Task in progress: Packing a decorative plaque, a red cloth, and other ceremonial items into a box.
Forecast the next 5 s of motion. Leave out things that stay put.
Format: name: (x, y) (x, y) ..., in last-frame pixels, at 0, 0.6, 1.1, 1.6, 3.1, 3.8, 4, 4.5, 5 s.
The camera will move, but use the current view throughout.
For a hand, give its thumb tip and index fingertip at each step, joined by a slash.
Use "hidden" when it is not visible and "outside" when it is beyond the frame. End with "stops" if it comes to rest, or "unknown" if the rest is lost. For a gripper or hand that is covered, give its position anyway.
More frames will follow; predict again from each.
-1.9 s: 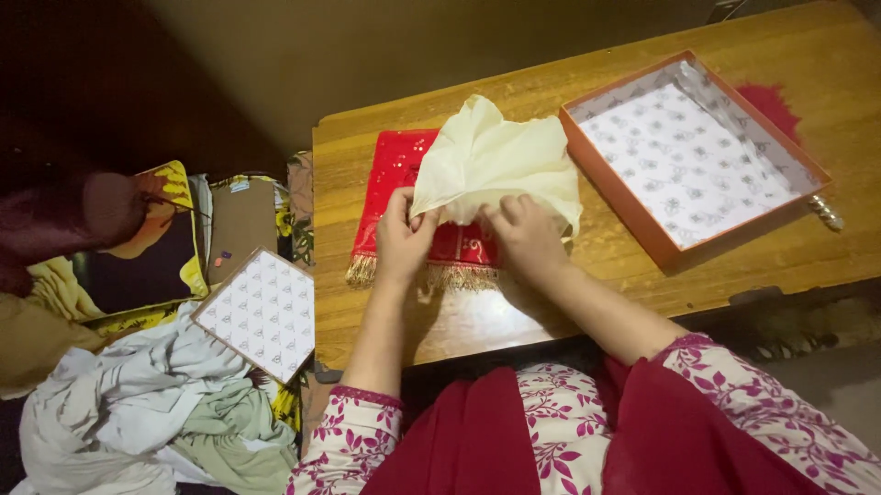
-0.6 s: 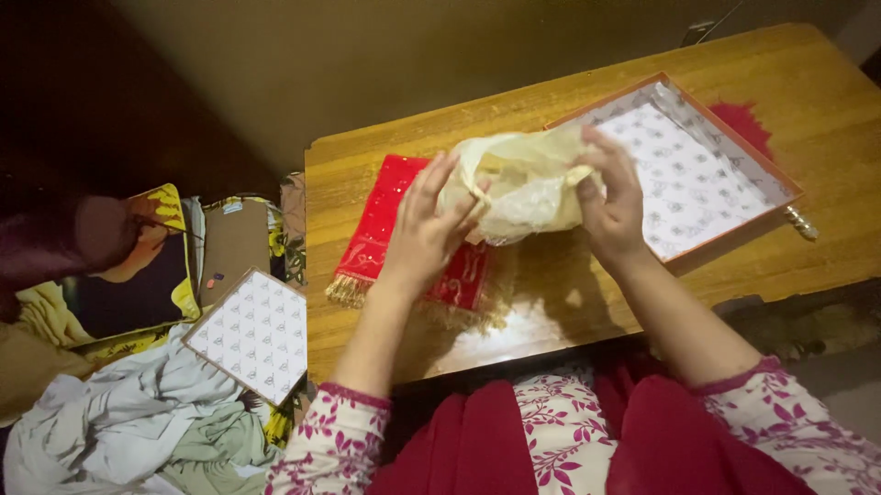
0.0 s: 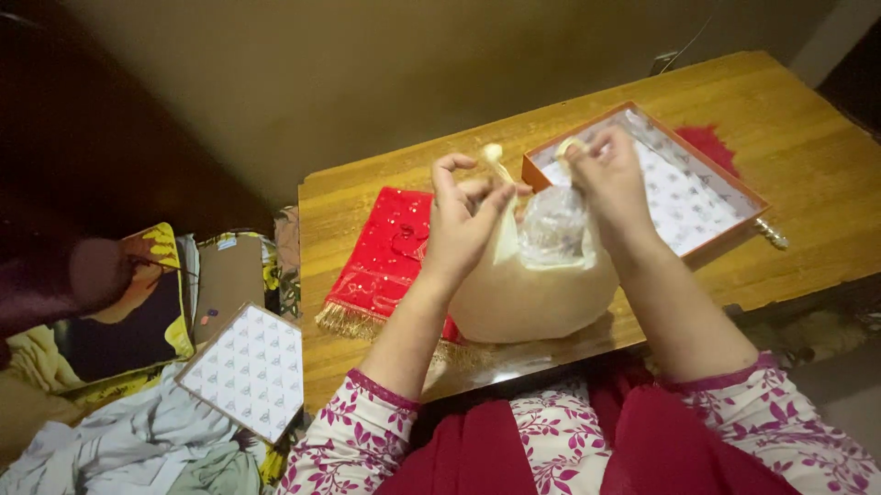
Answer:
cream plastic bag containing a plaque: (534, 268) (534, 274) (534, 234) (513, 190) (463, 248) (467, 242) stops
left hand: (495, 184)/(474, 162) (519, 200)/(521, 181) (482, 179)/(479, 164) (430, 83)/(421, 76) (471, 300)/(459, 285) (460, 282)/(468, 282) (469, 282)/(477, 277) (451, 274)/(452, 266) (456, 288)/(468, 275)
right hand: (571, 149)/(587, 153) (543, 182)/(533, 169) (579, 167)/(586, 112) (584, 83)/(583, 38) (477, 280)/(479, 252) (490, 292)/(496, 288) (488, 297)/(492, 294) (494, 300)/(501, 294) (501, 302)/(498, 289)

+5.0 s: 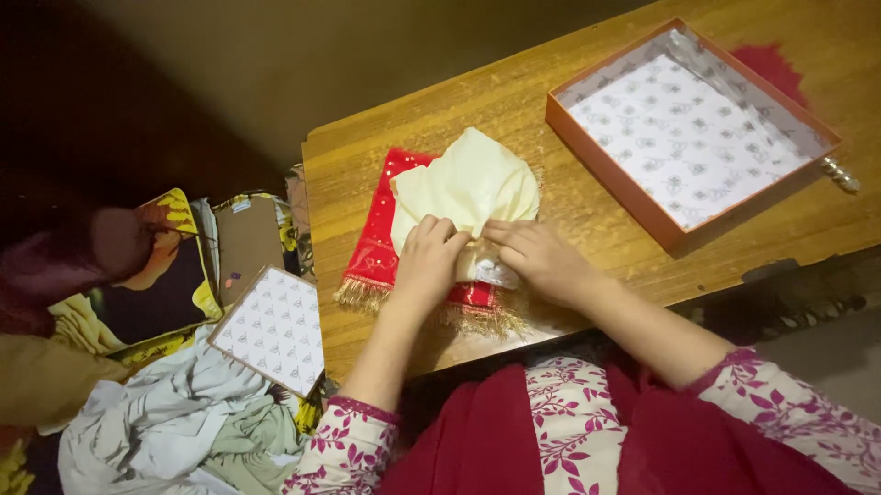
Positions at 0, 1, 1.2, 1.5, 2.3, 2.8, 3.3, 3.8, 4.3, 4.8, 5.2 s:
left hand: (458, 251)/(470, 235) (456, 253)/(469, 217) (459, 254)/(472, 227) (462, 249)/(462, 215) (477, 262)/(486, 248) (477, 260)/(487, 249) (472, 254)/(469, 227) (474, 246)/(460, 224) (476, 252)/(470, 236) (481, 255)/(479, 237) (478, 247)/(477, 239)
right hand: (506, 263)/(503, 249) (495, 248)/(502, 234) (499, 250)/(507, 239) (500, 245)/(510, 232) (502, 248)/(499, 238) (511, 246)/(517, 245) (482, 243)/(483, 237) (482, 243)/(482, 225) (484, 247)/(481, 243) (488, 238)/(499, 231) (484, 242)/(479, 218)

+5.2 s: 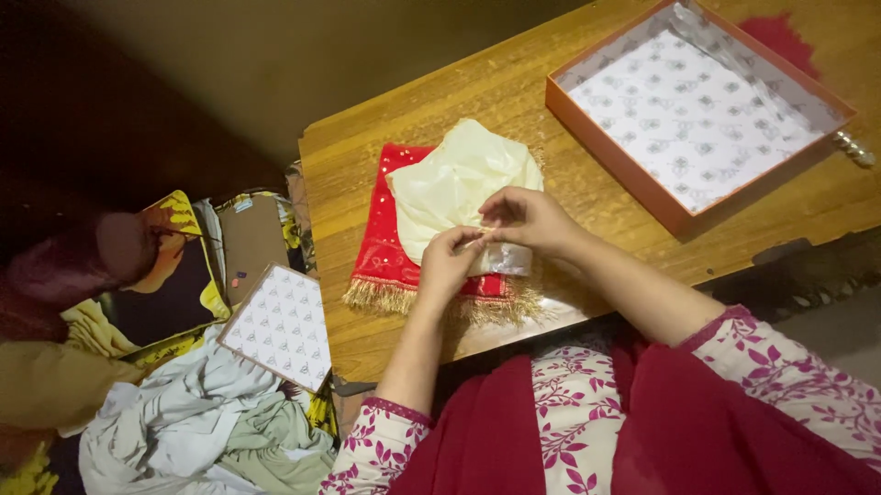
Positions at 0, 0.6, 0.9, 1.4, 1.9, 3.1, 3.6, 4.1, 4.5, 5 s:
left hand: (483, 242)/(481, 235) (482, 239)/(473, 240) (464, 231)/(459, 231) (470, 239)/(466, 235) (468, 244)/(459, 243) (479, 249)/(474, 230) (487, 238)/(479, 222) (492, 240)/(491, 223) (494, 235)/(491, 235) (476, 222)/(469, 224)
right hand: (488, 238)/(482, 213) (502, 240)/(512, 231) (507, 248)/(510, 240) (494, 259)/(496, 253) (478, 249)/(480, 231) (493, 251)/(496, 243) (490, 238)/(494, 228) (493, 241)/(502, 237) (498, 244)/(506, 237) (499, 261)/(499, 234)

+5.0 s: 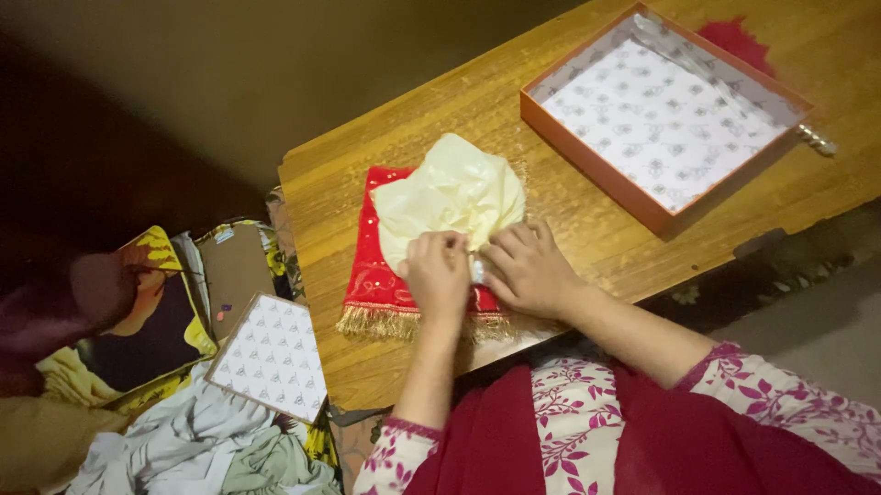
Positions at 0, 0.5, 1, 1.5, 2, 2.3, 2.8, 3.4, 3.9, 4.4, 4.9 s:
cream plastic bag containing a plaque: (449, 198) (467, 196) (567, 170) (628, 179) (687, 79) (720, 46) (698, 78) (641, 91) (677, 70) (706, 53) (706, 53)
red feather pen: (745, 52) (745, 52) (745, 52) (745, 52) (745, 52) (745, 52) (745, 52) (745, 52) (745, 52) (721, 32) (634, 60)
small red hexagonal ornament: hidden hidden (476, 284) (481, 284) (586, 215) stops
left hand: (462, 239)/(456, 241) (399, 250)/(376, 241) (483, 215)/(459, 194) (508, 201)/(519, 185) (586, 147)/(541, 120) (632, 161)/(602, 137) (621, 163)/(578, 151) (614, 163)/(590, 131) (646, 169)/(601, 126) (640, 161)/(611, 117) (643, 179)/(603, 137)
right hand: (488, 276)/(486, 250) (500, 241)/(492, 211) (665, 152)/(620, 135) (668, 207)/(635, 195) (693, 123)/(686, 105) (669, 106)/(657, 98) (638, 118)/(637, 77) (618, 152)/(620, 110) (706, 90)/(704, 79) (745, 85)/(752, 66) (676, 95)/(664, 61)

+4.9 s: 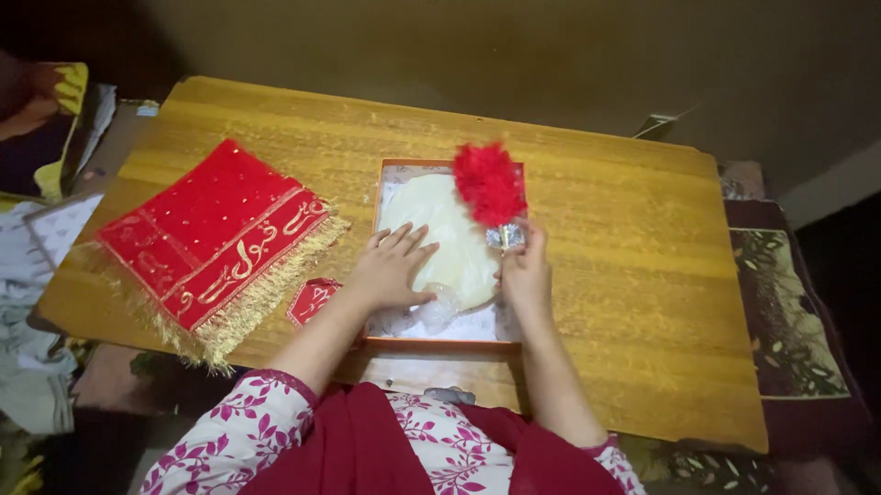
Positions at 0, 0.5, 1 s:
red feather pen: (496, 201) (483, 217) (510, 221)
right hand: (507, 254)/(520, 219) (484, 276)/(488, 252) (507, 310)/(529, 282)

